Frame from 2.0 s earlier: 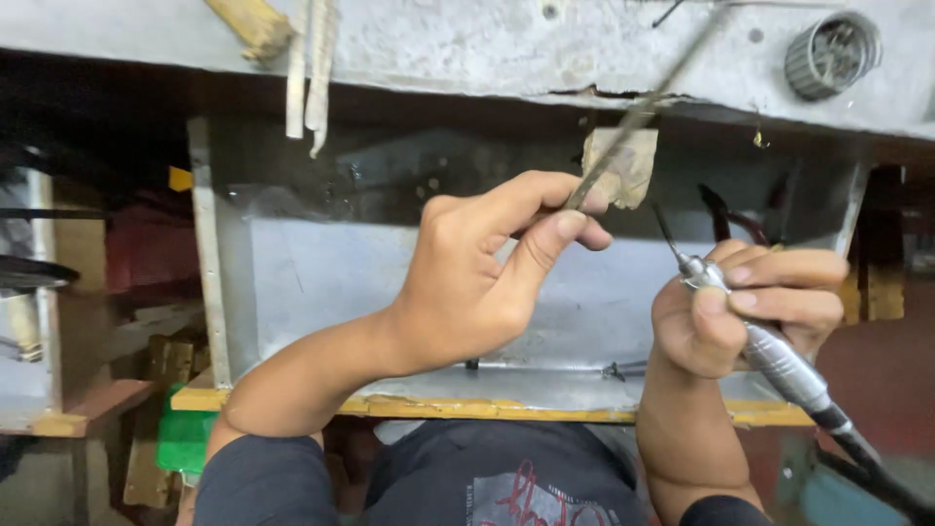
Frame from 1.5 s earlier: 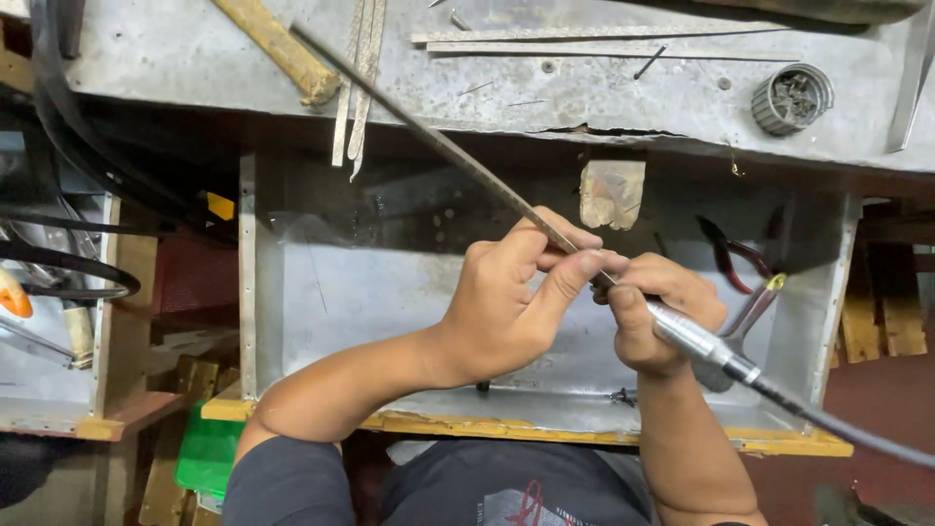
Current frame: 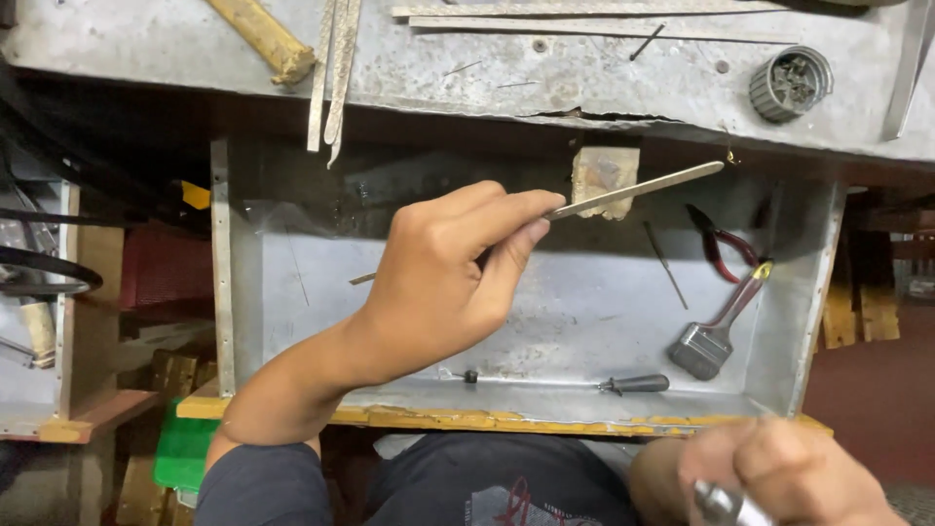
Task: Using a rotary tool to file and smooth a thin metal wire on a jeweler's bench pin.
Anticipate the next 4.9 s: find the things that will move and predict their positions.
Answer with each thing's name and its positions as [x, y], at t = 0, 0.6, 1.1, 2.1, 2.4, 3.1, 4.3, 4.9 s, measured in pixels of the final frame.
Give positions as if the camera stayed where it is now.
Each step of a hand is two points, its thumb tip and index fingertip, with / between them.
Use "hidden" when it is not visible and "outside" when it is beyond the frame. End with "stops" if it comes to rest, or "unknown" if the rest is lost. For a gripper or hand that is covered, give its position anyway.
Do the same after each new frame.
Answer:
thin flat metal strip: [584, 206] [600, 187] stops
silver rotary tool handpiece: [728, 507] [681, 307] [635, 286] [627, 276] [630, 276] [635, 276] [643, 277] [635, 272]
left hand: [539, 225]/[560, 206] [566, 207]/[572, 211] [559, 207]/[566, 206] [546, 218]/[568, 203] [545, 219]/[569, 201] [543, 217]/[569, 203] [553, 210]/[569, 205] [542, 217]/[569, 200]
right hand: [767, 499]/[792, 500] [619, 265]/[670, 243] [577, 244]/[628, 231] [569, 243]/[625, 231] [570, 240]/[629, 232] [575, 240]/[634, 232] stops

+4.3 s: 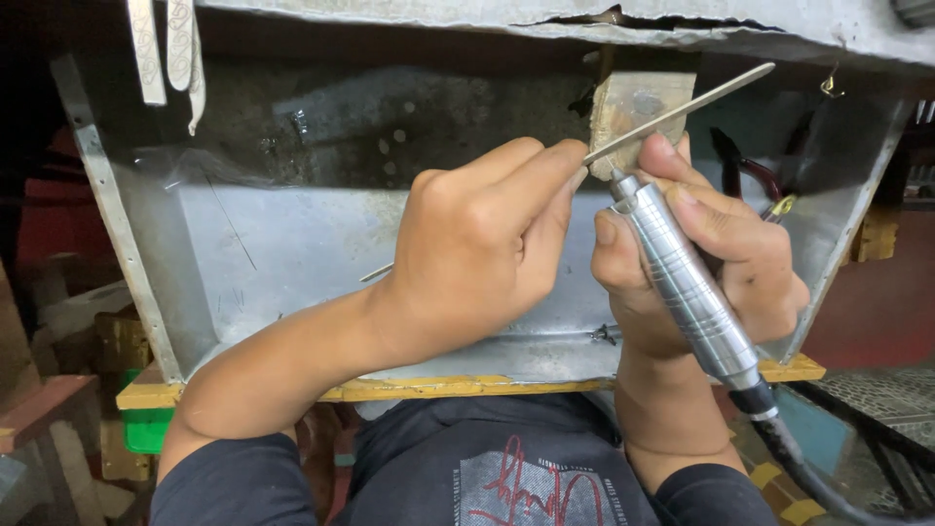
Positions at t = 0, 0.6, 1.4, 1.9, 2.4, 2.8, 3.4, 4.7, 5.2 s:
left hand: [559, 175]/[583, 166] [542, 182]/[582, 158] [535, 187]/[582, 155] [536, 188]/[580, 152] [537, 189]/[579, 150] [533, 190]/[580, 151] [550, 188]/[576, 168] stops

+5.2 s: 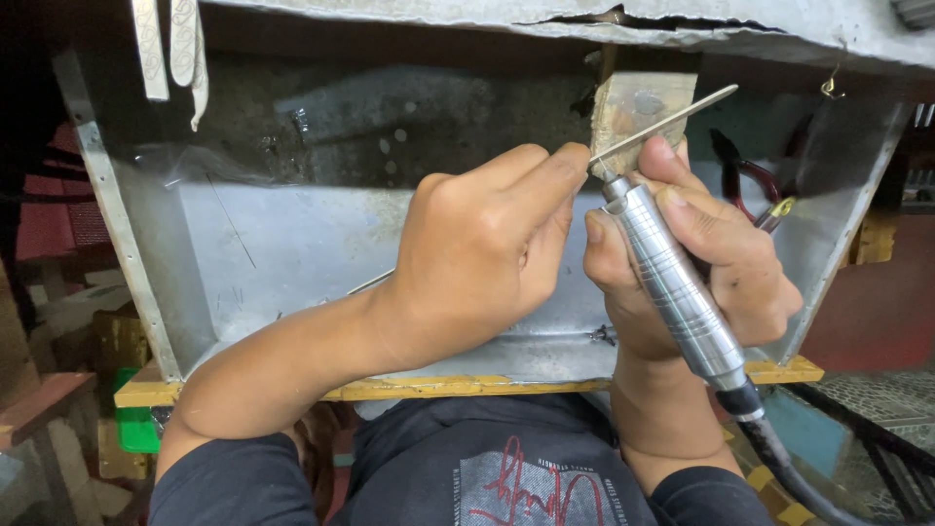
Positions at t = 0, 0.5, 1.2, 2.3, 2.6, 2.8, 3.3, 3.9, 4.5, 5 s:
left hand: [549, 190]/[584, 163] [546, 194]/[584, 162] [541, 195]/[585, 158] [542, 199]/[581, 158] [539, 202]/[582, 157] [539, 203]/[581, 155] [540, 200]/[583, 162] [536, 202]/[582, 157] [540, 200]/[583, 155] [567, 180]/[576, 182]
right hand: [592, 221]/[672, 211] [598, 216]/[676, 210] [596, 218]/[676, 210] [592, 219]/[676, 210] [590, 218]/[674, 210] [590, 218]/[674, 210] [597, 213]/[675, 208] [593, 217]/[678, 211] [596, 203]/[672, 209] [600, 220]/[674, 210]

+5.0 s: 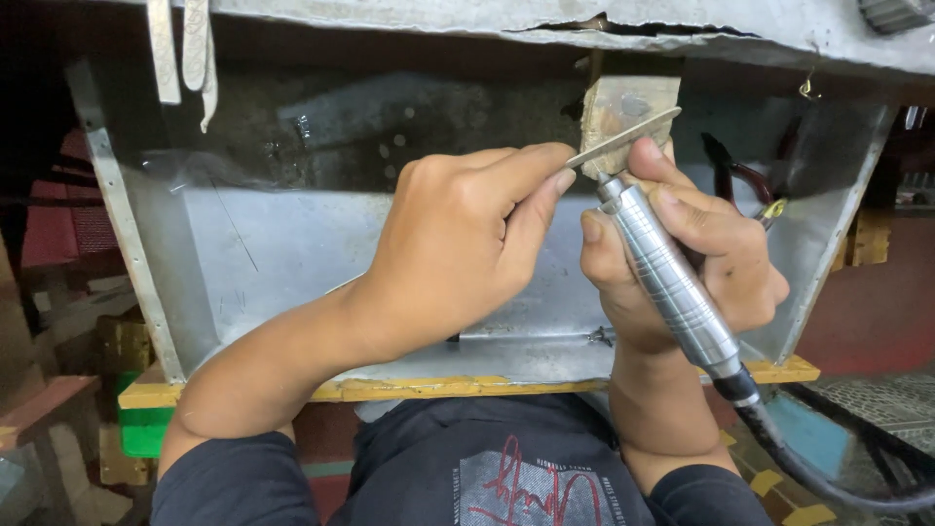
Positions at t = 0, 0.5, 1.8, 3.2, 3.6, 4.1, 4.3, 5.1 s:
left hand: [559, 178]/[568, 181] [549, 187]/[573, 166] [542, 194]/[572, 169] [540, 196]/[574, 163] [543, 194]/[573, 161] [542, 188]/[573, 169] [543, 192]/[573, 167] [535, 195]/[574, 155]

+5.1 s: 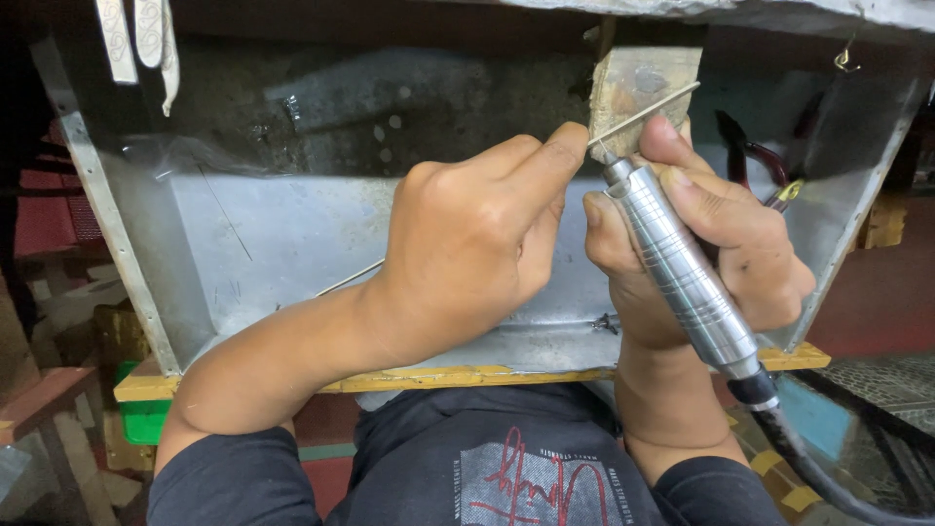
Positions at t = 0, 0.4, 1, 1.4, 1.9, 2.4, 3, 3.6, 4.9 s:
left hand: [538, 182]/[580, 137] [547, 172]/[568, 162] [535, 177]/[578, 140] [535, 181]/[578, 136] [526, 183]/[580, 133] [531, 182]/[580, 134] [527, 184]/[581, 131] [557, 172]/[580, 138] [528, 194]/[577, 132]
right hand: [586, 203]/[674, 195] [599, 211]/[683, 195] [595, 196]/[674, 197] [597, 187]/[677, 198] [591, 180]/[675, 193] [592, 196]/[678, 195] [590, 191]/[677, 192] [595, 202]/[684, 194] [588, 192]/[681, 200]

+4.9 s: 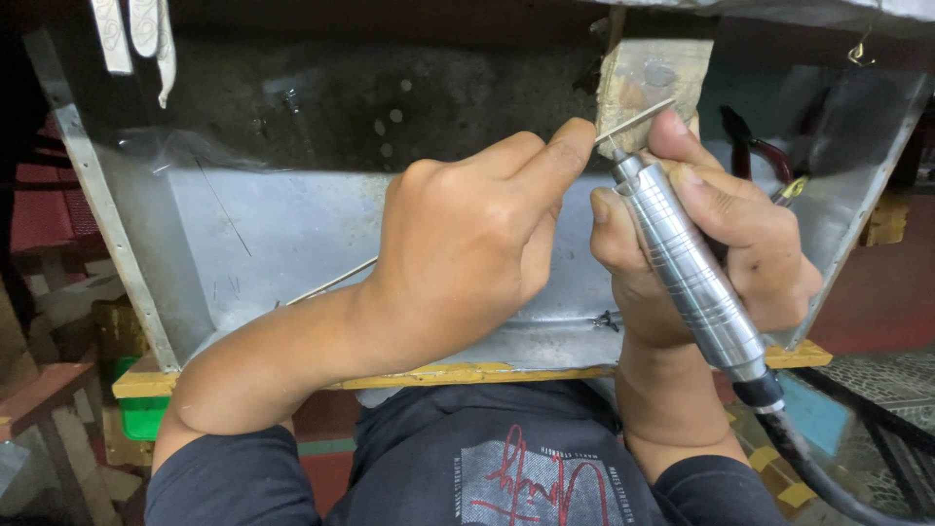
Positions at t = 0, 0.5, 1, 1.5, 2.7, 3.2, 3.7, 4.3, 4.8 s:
left hand: [533, 190]/[584, 127] [546, 176]/[576, 149] [534, 177]/[584, 127] [538, 182]/[584, 130] [546, 169]/[586, 120] [534, 182]/[584, 129] stops
right hand: [595, 189]/[691, 197] [608, 205]/[696, 195] [600, 196]/[687, 199] [599, 195]/[684, 196] [604, 201]/[693, 188] [604, 189]/[685, 192] stops

